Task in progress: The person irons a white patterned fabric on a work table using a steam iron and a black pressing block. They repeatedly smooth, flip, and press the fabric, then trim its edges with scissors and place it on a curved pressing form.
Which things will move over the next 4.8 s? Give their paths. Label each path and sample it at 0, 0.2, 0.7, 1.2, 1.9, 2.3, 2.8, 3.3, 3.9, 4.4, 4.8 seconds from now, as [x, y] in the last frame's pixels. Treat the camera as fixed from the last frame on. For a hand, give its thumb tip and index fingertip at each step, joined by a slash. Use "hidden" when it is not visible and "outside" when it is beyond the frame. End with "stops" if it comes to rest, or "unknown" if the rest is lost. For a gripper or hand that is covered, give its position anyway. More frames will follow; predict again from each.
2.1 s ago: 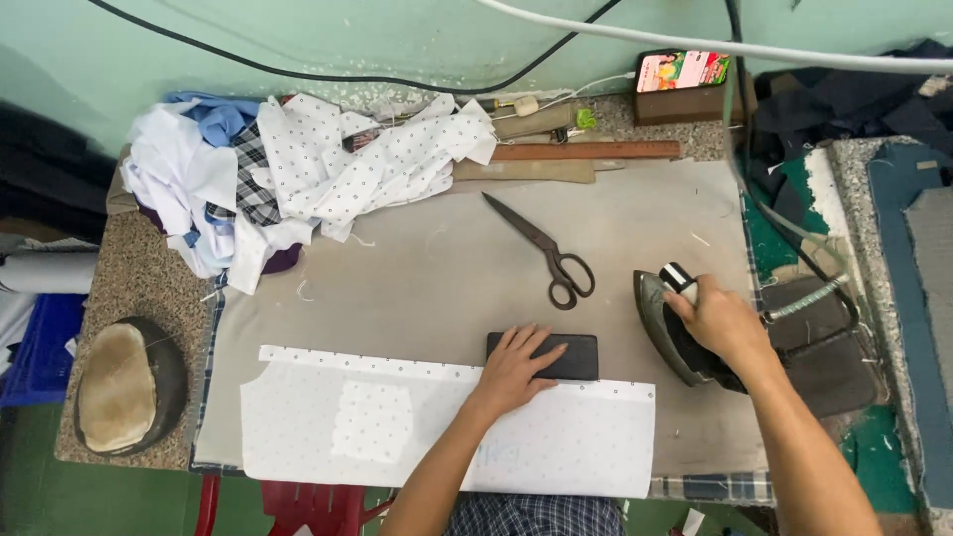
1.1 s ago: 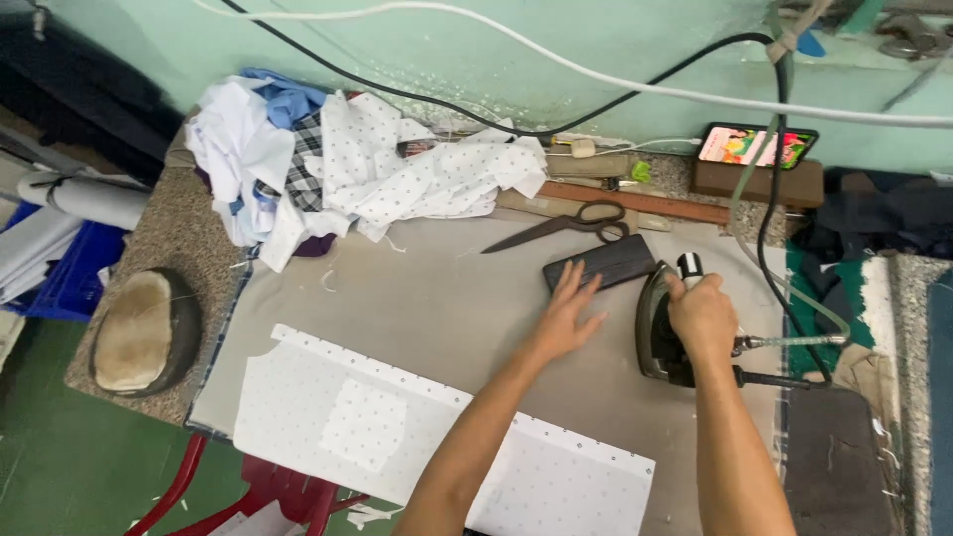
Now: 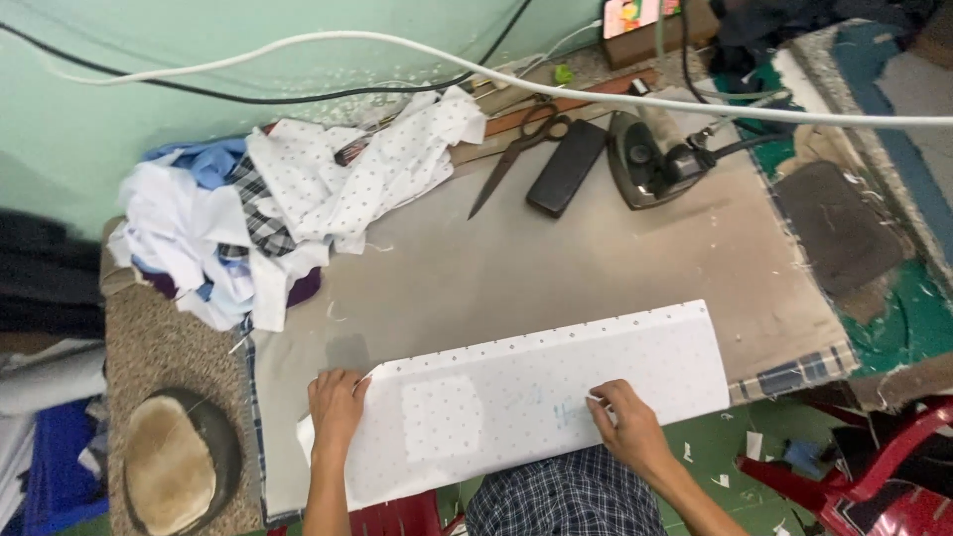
white patterned shirt panel: [518, 402] [561, 394] [619, 383] [619, 399] [572, 449] [569, 390] [563, 383] [577, 382] [573, 374] [574, 383] [584, 390]
left hand: [369, 381]/[361, 381] [435, 407]/[433, 405] [623, 474]/[630, 433] [472, 378]/[455, 381] [328, 453]/[335, 453] [399, 364]/[378, 346] [528, 367]/[508, 339] [400, 388]/[382, 362] [432, 414]/[399, 391] [456, 438]/[422, 411] [505, 390]/[494, 359]
right hand: [588, 407]/[588, 396] [553, 425]/[548, 420] [600, 454]/[594, 465] [789, 337]/[784, 318] [754, 361]/[739, 340] [666, 311]/[671, 289] [572, 357]/[576, 329] [745, 315]/[759, 293] [660, 358]/[672, 324] [660, 388]/[673, 346] [511, 384]/[502, 355]

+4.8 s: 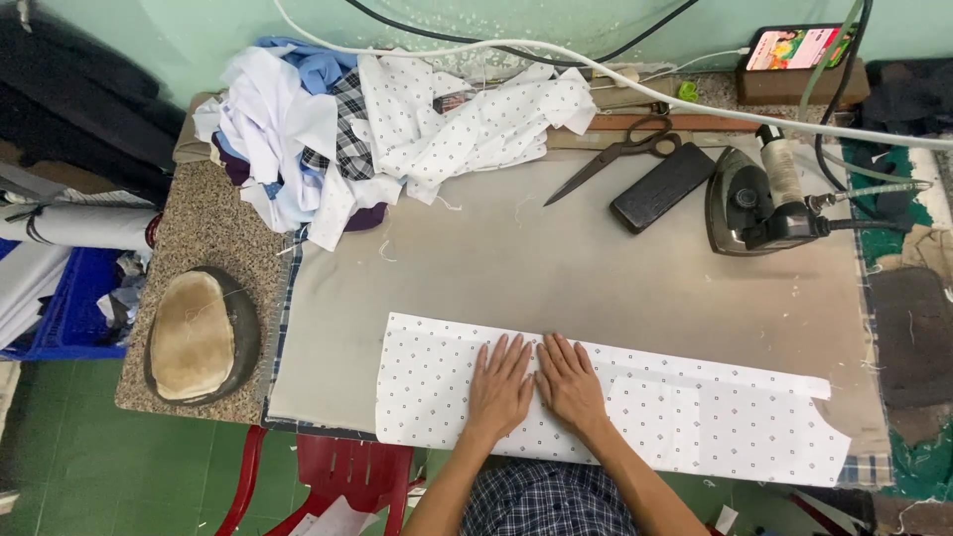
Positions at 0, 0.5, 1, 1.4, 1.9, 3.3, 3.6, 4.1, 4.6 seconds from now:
white patterned shirt panel: [608, 405] [601, 400] [523, 395] stops
steam iron: [759, 204] [759, 204] [759, 204] [759, 204] [759, 204] [669, 260] [555, 338] [473, 344] [450, 334]
black pressing block: [663, 188] [663, 188] [663, 188] [614, 266] [472, 359] [632, 387] stops
left hand: [531, 378]/[528, 345] [437, 353]/[417, 323] [436, 353]/[416, 324] [439, 354]/[416, 325] [466, 346]/[467, 339] [351, 419]/[319, 415] [452, 384]/[428, 354] [400, 350]/[383, 324] [364, 360]/[339, 348]
right hand: [535, 375]/[535, 345] [601, 325]/[615, 296] [592, 276]/[625, 240] [582, 301]/[627, 277] [615, 316]/[629, 282] [667, 238]/[684, 219] [544, 339]/[543, 307] [447, 353]/[466, 326] [425, 335]/[443, 315]

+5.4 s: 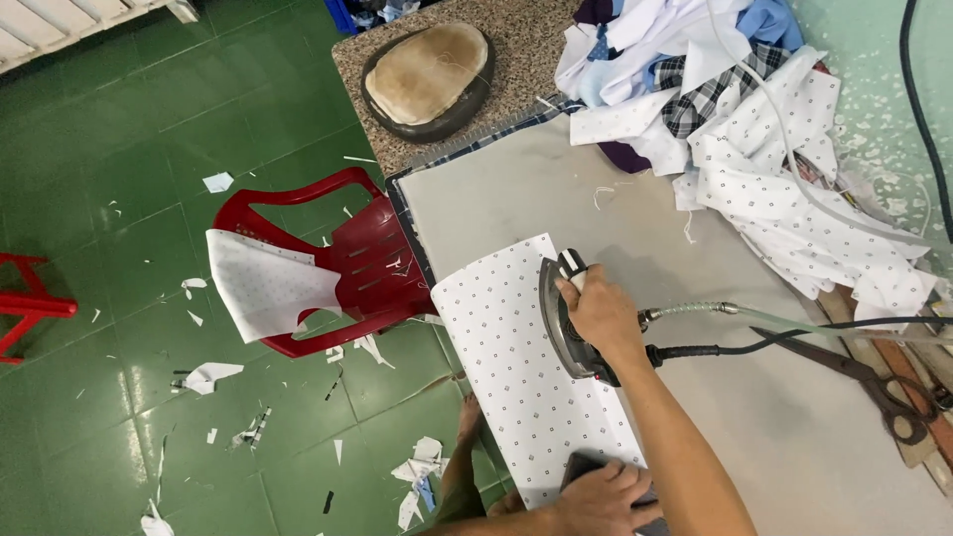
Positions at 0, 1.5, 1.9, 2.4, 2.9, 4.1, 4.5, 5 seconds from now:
steam iron: [581, 320] [536, 220] [528, 212] [521, 199] [517, 190] [604, 191] [606, 348] [662, 449]
black pressing block: [610, 491] [581, 352] [581, 345] [581, 345] [581, 344] [534, 257] [529, 236] [570, 315]
left hand: [640, 516]/[657, 496] [565, 360]/[607, 359] [562, 353]/[606, 353] [568, 349]/[605, 349] [567, 352]/[604, 347] [527, 281]/[565, 259] [522, 258]/[561, 233] [551, 332]/[607, 325]
right hand: [561, 280]/[589, 291] [511, 201]/[544, 200] [508, 190]/[540, 188] [502, 176]/[533, 172] [497, 165]/[530, 157] [568, 184]/[604, 177] [585, 326]/[619, 325] [629, 425]/[652, 430]

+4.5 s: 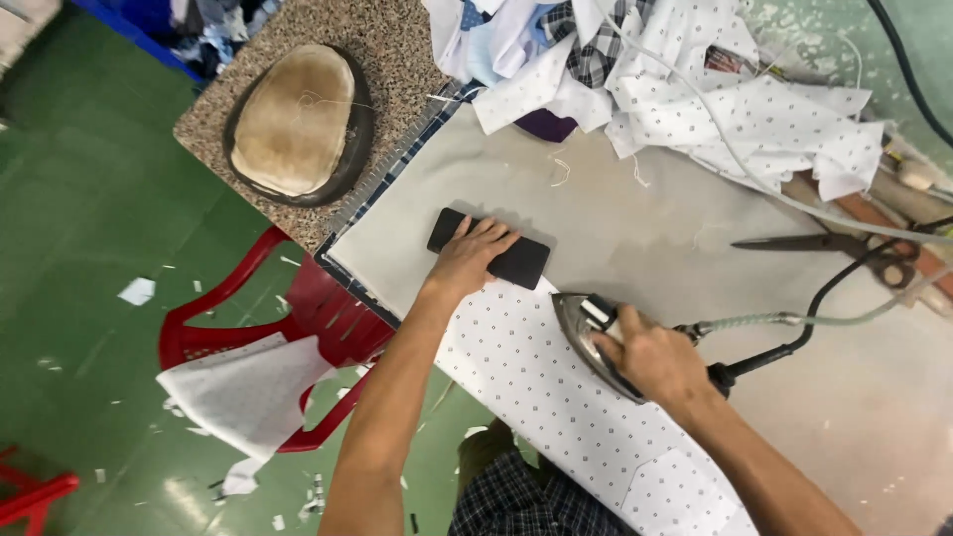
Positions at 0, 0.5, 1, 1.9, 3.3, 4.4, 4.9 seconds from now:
white patterned shirt panel: [610, 439] [610, 439] [610, 439] [624, 449] [558, 378] [583, 394] [583, 394]
steam iron: [618, 347] [699, 412] [851, 472] [909, 467] stops
black pressing block: [488, 247] [566, 316] [689, 414] [794, 332] stops
left hand: [493, 277]/[520, 235] [556, 343]/[605, 311] [680, 439]/[726, 407] [596, 403]/[611, 360] [462, 258]/[442, 216] [593, 285]/[584, 244] [672, 446]/[685, 409]
right hand: [591, 341]/[621, 320] [671, 416]/[692, 407] [854, 458]/[876, 463] [701, 496]/[749, 487] [606, 456]/[643, 431] outside [658, 443]/[677, 422]

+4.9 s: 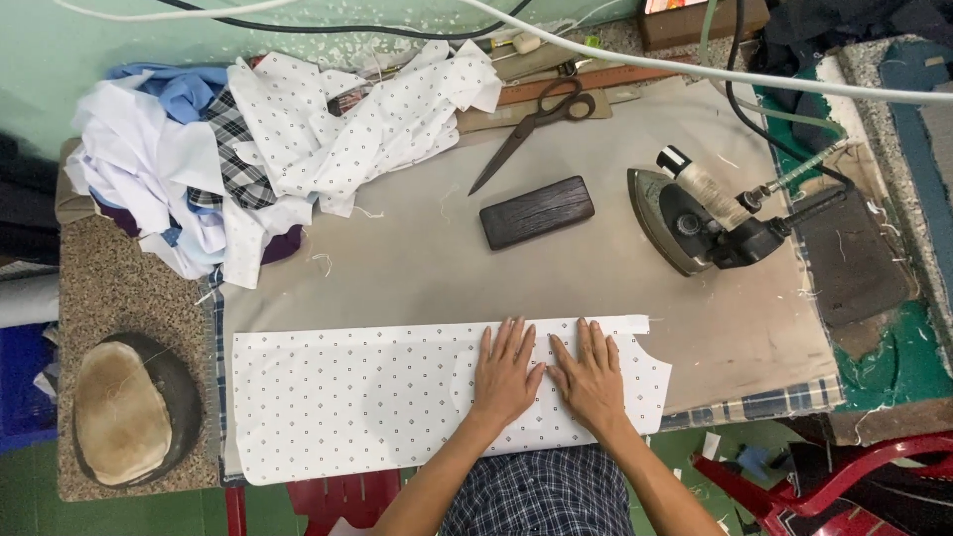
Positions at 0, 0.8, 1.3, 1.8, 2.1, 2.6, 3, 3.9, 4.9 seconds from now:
white patterned shirt panel: [447, 396] [447, 396] [426, 397] [334, 469] [291, 474] [298, 463] [300, 459] [340, 445] [519, 375]
left hand: [546, 365]/[536, 329] [542, 366]/[543, 336] [549, 365]/[528, 309] [417, 467]/[425, 458] [357, 476]/[363, 485] [350, 459]/[355, 468] [349, 449]/[309, 503] [343, 467]/[294, 523] [349, 465]/[323, 484]
right hand: [550, 367]/[554, 338] [600, 363]/[606, 334] [570, 353]/[573, 351] [406, 394]/[391, 357] [345, 418]/[309, 373] [340, 411]/[309, 364] [346, 413]/[315, 366] [393, 330]/[385, 270] [683, 280]/[712, 246]

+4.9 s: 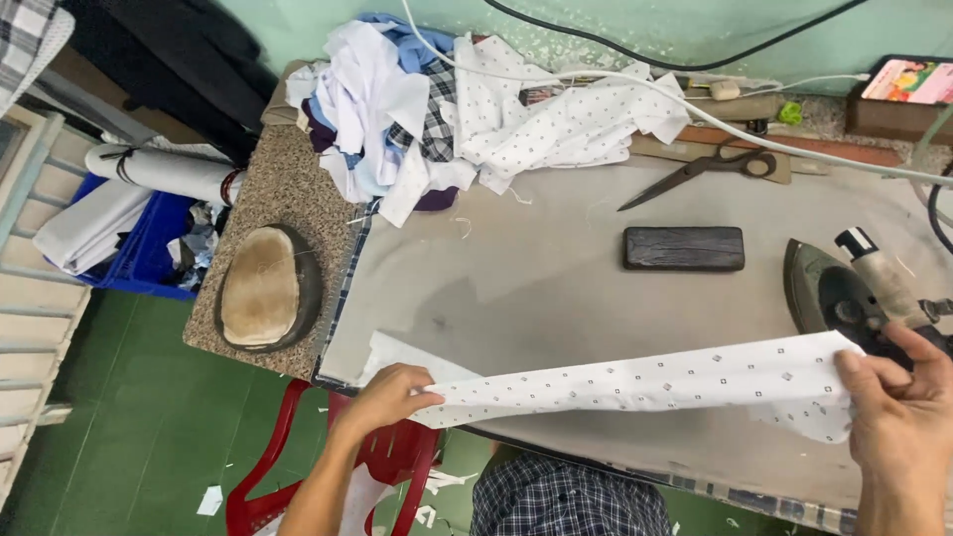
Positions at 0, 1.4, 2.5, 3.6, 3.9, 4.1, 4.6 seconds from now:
white patterned shirt panel: [618, 387] [513, 377] [489, 367] stops
steam iron: [852, 298] [852, 298] [852, 306] [508, 302] [553, 315] stops
black pressing block: [682, 249] [682, 249] [639, 292] [408, 296] stops
left hand: [440, 401]/[415, 407] [434, 350]/[403, 319] [650, 315]/[648, 280] [649, 406]/[611, 369] [741, 457]/[724, 427] [718, 412]/[663, 391] [717, 389]/[667, 365]
right hand: [846, 351]/[889, 330] [660, 457]/[684, 417] [843, 277]/[877, 274] [469, 295]/[495, 285] [513, 303]/[538, 294] [521, 305]/[545, 294] [527, 304]/[542, 293]

